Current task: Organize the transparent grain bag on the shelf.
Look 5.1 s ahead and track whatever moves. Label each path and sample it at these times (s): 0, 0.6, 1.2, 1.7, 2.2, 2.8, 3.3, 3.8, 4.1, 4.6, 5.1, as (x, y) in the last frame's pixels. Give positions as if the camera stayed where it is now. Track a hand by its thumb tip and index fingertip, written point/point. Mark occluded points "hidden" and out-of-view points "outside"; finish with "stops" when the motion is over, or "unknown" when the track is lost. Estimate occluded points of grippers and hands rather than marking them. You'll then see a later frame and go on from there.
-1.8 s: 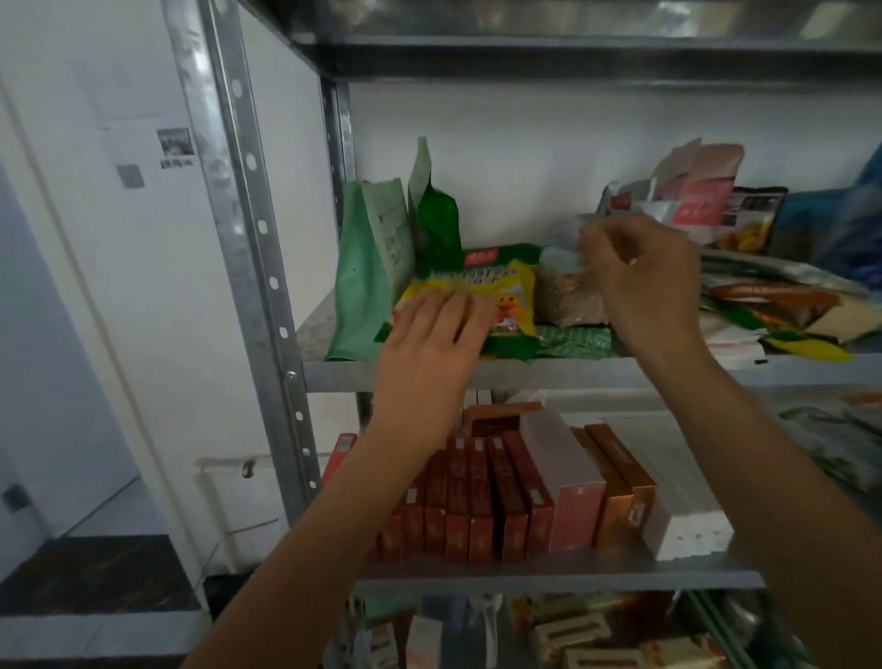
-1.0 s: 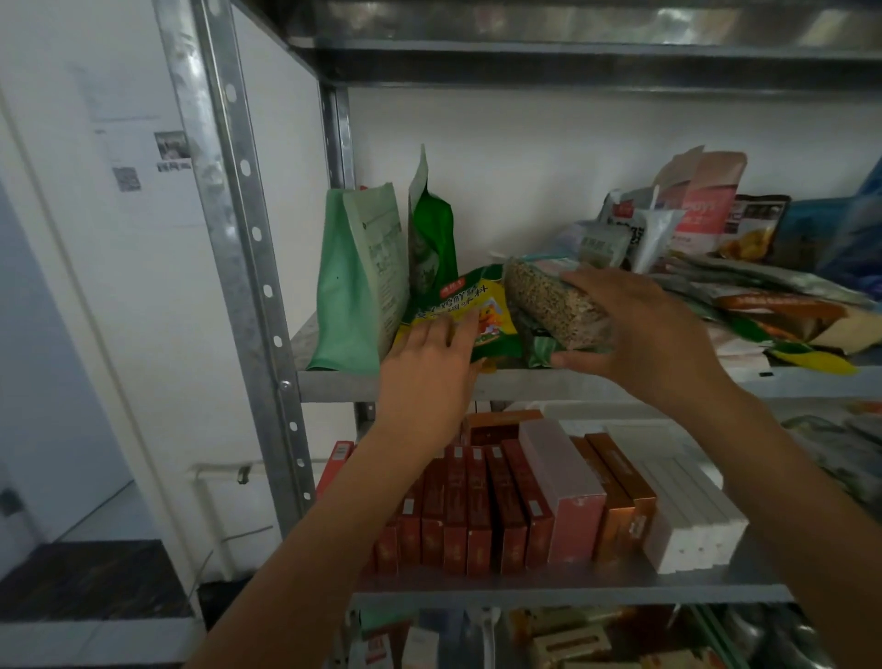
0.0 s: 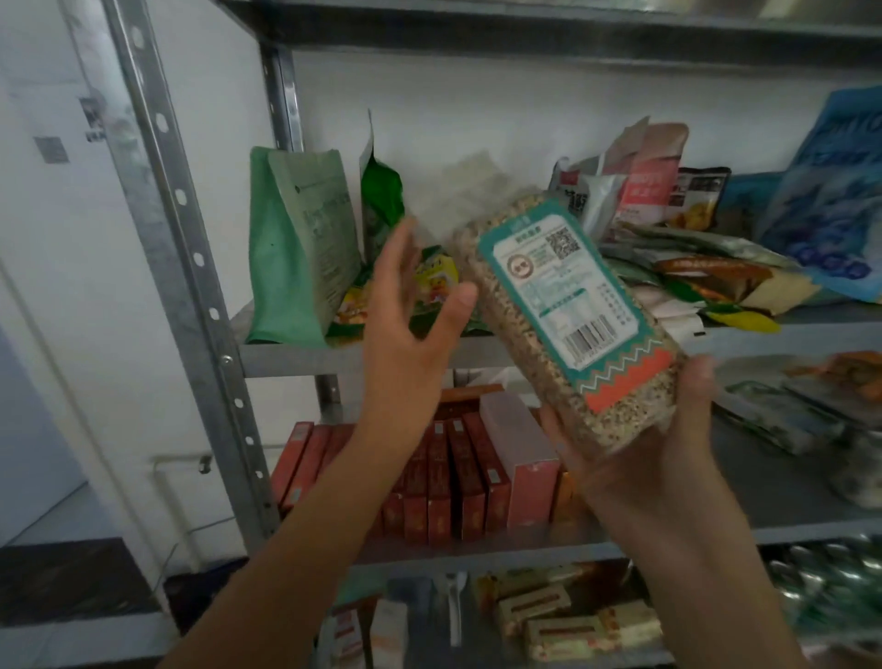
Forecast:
transparent grain bag with teal label: (565, 310) (491, 386) (522, 407) (541, 450) (555, 483) (524, 477) (542, 503) (530, 531) (521, 544) (512, 577) (519, 509)
left hand: (470, 279)/(408, 224) (492, 342)/(473, 316) (483, 363)/(511, 357) unknown
right hand: (698, 356)/(601, 328) (538, 422)/(472, 434) (606, 450)/(514, 416) unknown

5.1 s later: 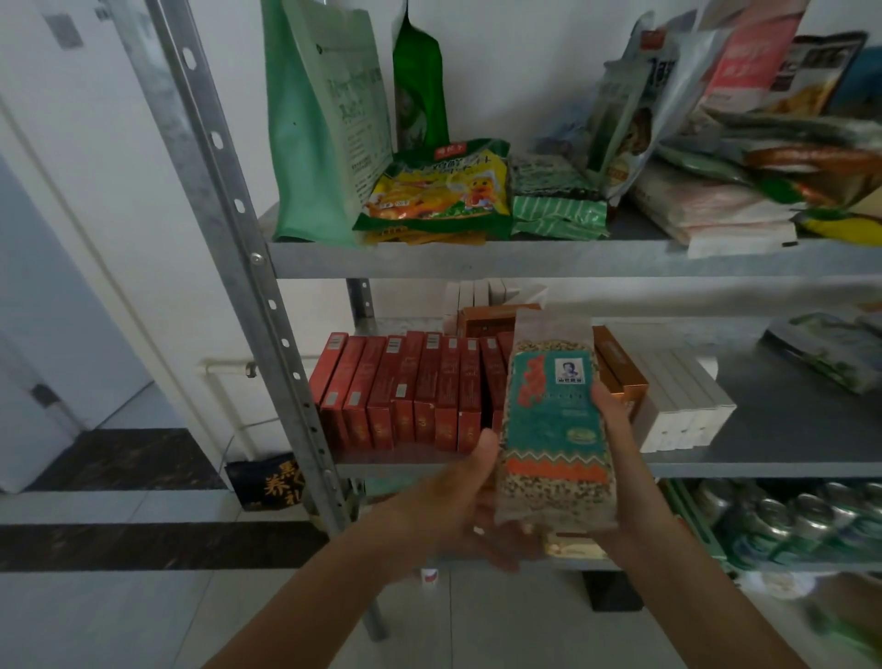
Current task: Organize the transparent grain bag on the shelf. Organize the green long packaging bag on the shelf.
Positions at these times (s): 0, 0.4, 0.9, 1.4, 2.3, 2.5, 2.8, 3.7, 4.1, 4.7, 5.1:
transparent grain bag with teal label: (555, 421) (520, 408) (487, 415) (475, 397) (574, 249) (584, 228) (567, 207) (556, 199) stops
long green mung bean bag: (557, 197) (557, 197) (535, 194) (548, 205) (833, 173) (819, 183) (785, 197) (715, 183) (714, 177) (667, 329) (562, 396)
left hand: (495, 427)/(548, 489) (497, 420)/(543, 427) (457, 426)/(488, 425) (436, 405)/(479, 414) (563, 227)/(586, 251) (586, 198)/(600, 220) (583, 250)/(583, 234) (559, 253)/(539, 163) (544, 243)/(518, 180) (557, 254)/(595, 267) (477, 319)/(508, 315)
right hand: (590, 384)/(522, 397) (568, 349)/(555, 352) (526, 275)/(535, 178) (565, 254)/(558, 190) (763, 273)/(864, 206) (744, 289)/(839, 220) (721, 307)/(808, 235) (683, 300)/(758, 234) (685, 293)/(770, 227) (709, 439)/(692, 373) (577, 549)/(558, 487)

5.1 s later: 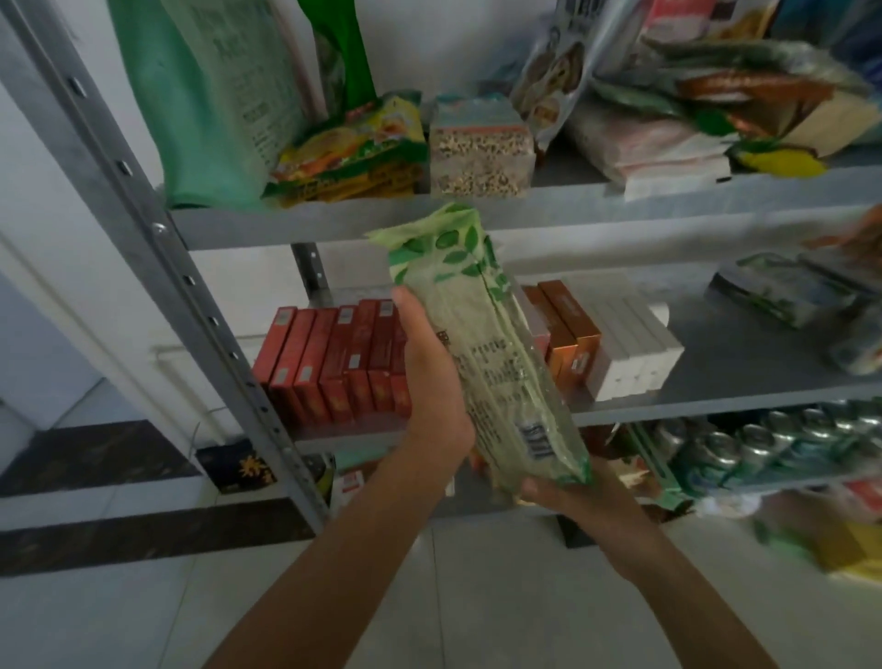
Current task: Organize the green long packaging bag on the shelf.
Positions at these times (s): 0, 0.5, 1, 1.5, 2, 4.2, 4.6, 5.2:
long green mung bean bag: (485, 352) (479, 390) (452, 387) (427, 413) (422, 395) hidden (480, 43) (398, 149)
left hand: (407, 278)/(445, 273) (411, 305)/(479, 322) (379, 316)/(444, 326) (351, 361)/(409, 349) (341, 343)/(398, 341) unknown
right hand: (518, 502)/(507, 443) (472, 540)/(461, 479) (462, 486)/(474, 431) (424, 515)/(463, 405) (424, 497)/(464, 408) unknown

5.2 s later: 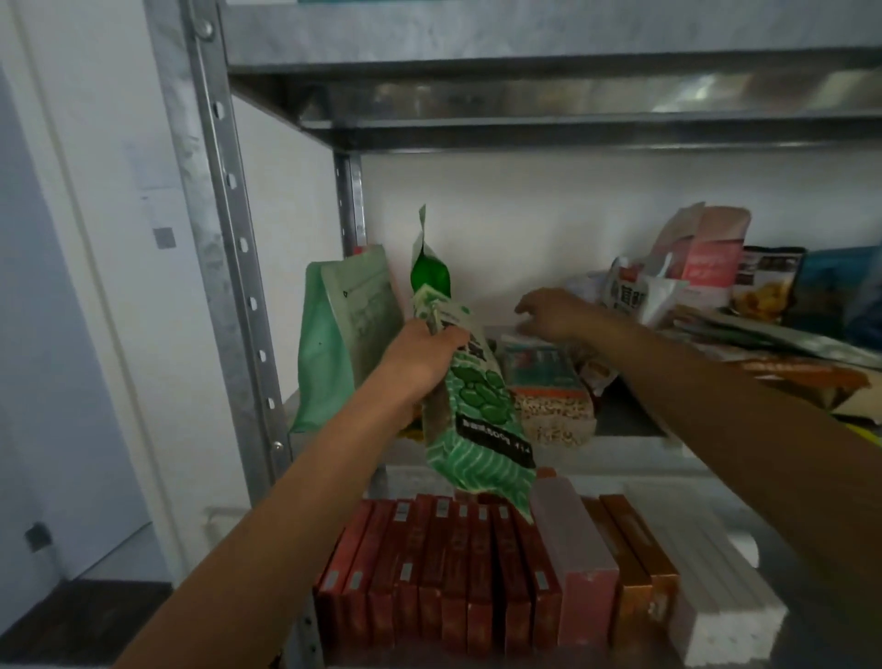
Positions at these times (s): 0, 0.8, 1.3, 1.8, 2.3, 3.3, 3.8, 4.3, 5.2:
long green mung bean bag: (475, 400) (485, 416) (482, 415) (485, 408) (485, 395) (554, 372) stops
small pale green pouch: hidden hidden hidden (496, 316) (541, 258) (599, 259) (568, 263) (546, 278) (488, 256)
left hand: (466, 330)/(468, 342) (476, 340)/(466, 350) (467, 340)/(467, 354) (466, 339)/(460, 353) (487, 336)/(491, 350) (527, 309)/(528, 318) (552, 272)/(554, 256) (514, 291)/(492, 267) (479, 283)/(436, 235)
right hand: (512, 327)/(517, 309) (491, 344)/(526, 349) (495, 346)/(521, 339) (492, 317)/(496, 309) (553, 248)/(555, 211) (601, 248)/(632, 200) (567, 223)/(583, 176) (538, 246)/(531, 236) (476, 238)/(499, 214)

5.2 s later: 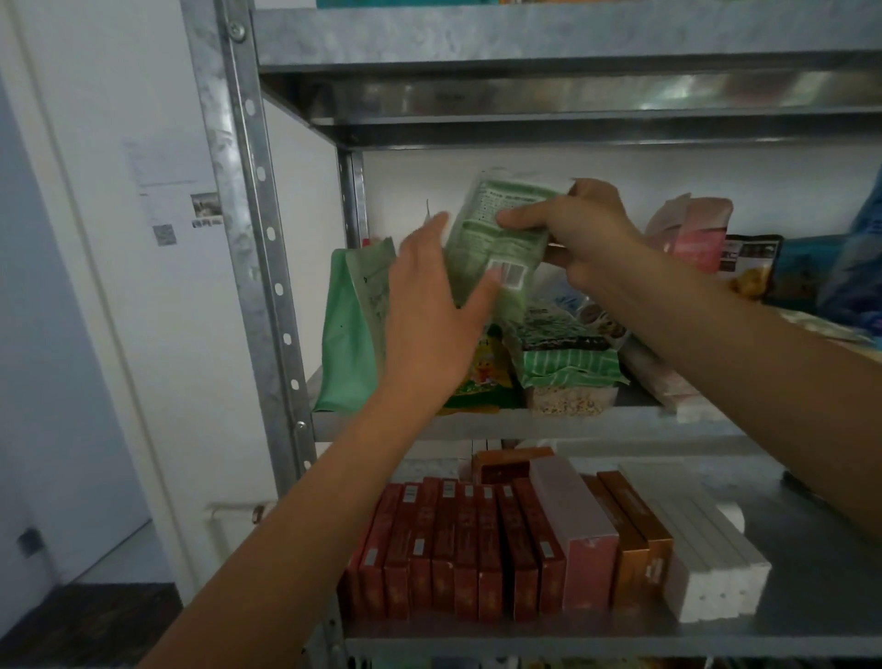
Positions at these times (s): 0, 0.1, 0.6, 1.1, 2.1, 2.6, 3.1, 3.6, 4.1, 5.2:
transparent grain bag with teal label: (569, 399) (569, 399) (569, 399) (569, 399) (569, 399) (569, 399) (569, 399) (560, 363) (565, 380) (565, 380)
long green mung bean bag: (562, 348) (562, 348) (562, 348) (562, 348) (575, 354) (494, 332) (476, 348) (472, 357) (477, 358) (547, 331)
small pale green pouch: (499, 241) (500, 239) (462, 275) (455, 295) (441, 347) stops
white mushroom seasoning pouch: (595, 312) (595, 312) (595, 312) (595, 312) (595, 312) (595, 312) (595, 312) (595, 312) (595, 312) (621, 295)
left hand: (497, 263)/(454, 221) (540, 278)/(490, 219) (439, 287)/(457, 274) (471, 347)/(452, 282) (551, 405)/(557, 321) (496, 358)/(485, 300) (439, 383)/(465, 331) (436, 391)/(467, 339) (447, 391)/(474, 341) (577, 366)/(553, 304)
right hand: (491, 223)/(510, 201) (481, 216)/(499, 190) (459, 224)/(472, 216) (441, 257)/(455, 247) (506, 291)/(504, 294) (529, 275)/(531, 283) (506, 320)/(517, 330) (508, 341)/(518, 341) (517, 304)/(525, 294) (607, 269)/(621, 253)

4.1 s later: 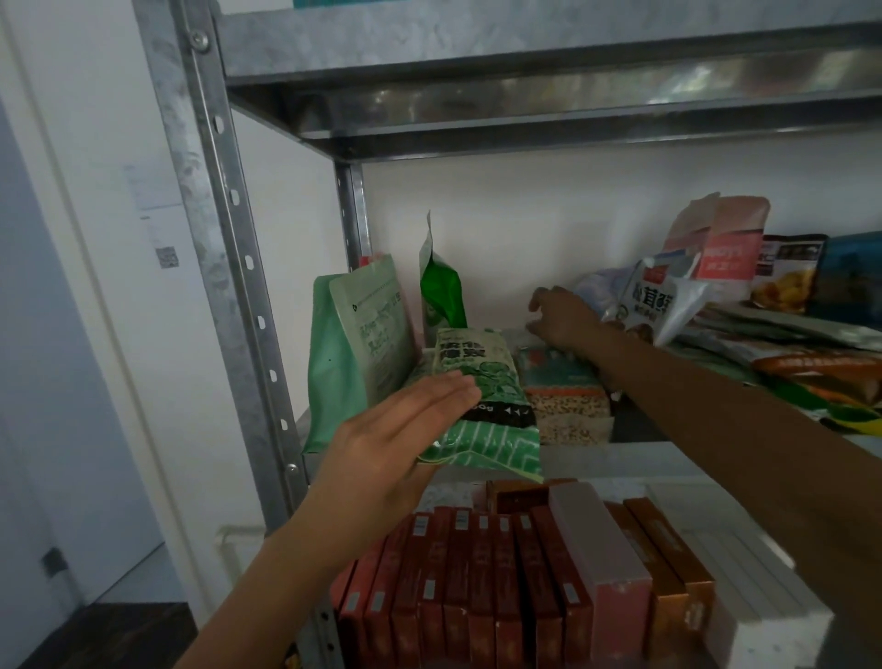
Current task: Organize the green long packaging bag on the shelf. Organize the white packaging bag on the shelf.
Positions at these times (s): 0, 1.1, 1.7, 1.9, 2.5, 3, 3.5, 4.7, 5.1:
long green mung bean bag: (480, 397) (562, 357) (571, 357) (587, 365) (565, 356) stops
white mushroom seasoning pouch: (655, 303) (646, 327) (675, 361) (758, 447) outside (785, 663) outside outside outside
left hand: (445, 438)/(475, 380) (597, 402)/(567, 327) (601, 376)/(560, 336) (642, 402)/(578, 317) (767, 499)/(775, 488) (718, 474)/(689, 428) outside outside/(712, 662) outside/(683, 643)
right hand: (528, 321)/(537, 309) (627, 283)/(643, 265) (654, 346)/(652, 311) (711, 399)/(704, 353) (776, 619)/(784, 572) outside outside outside outside

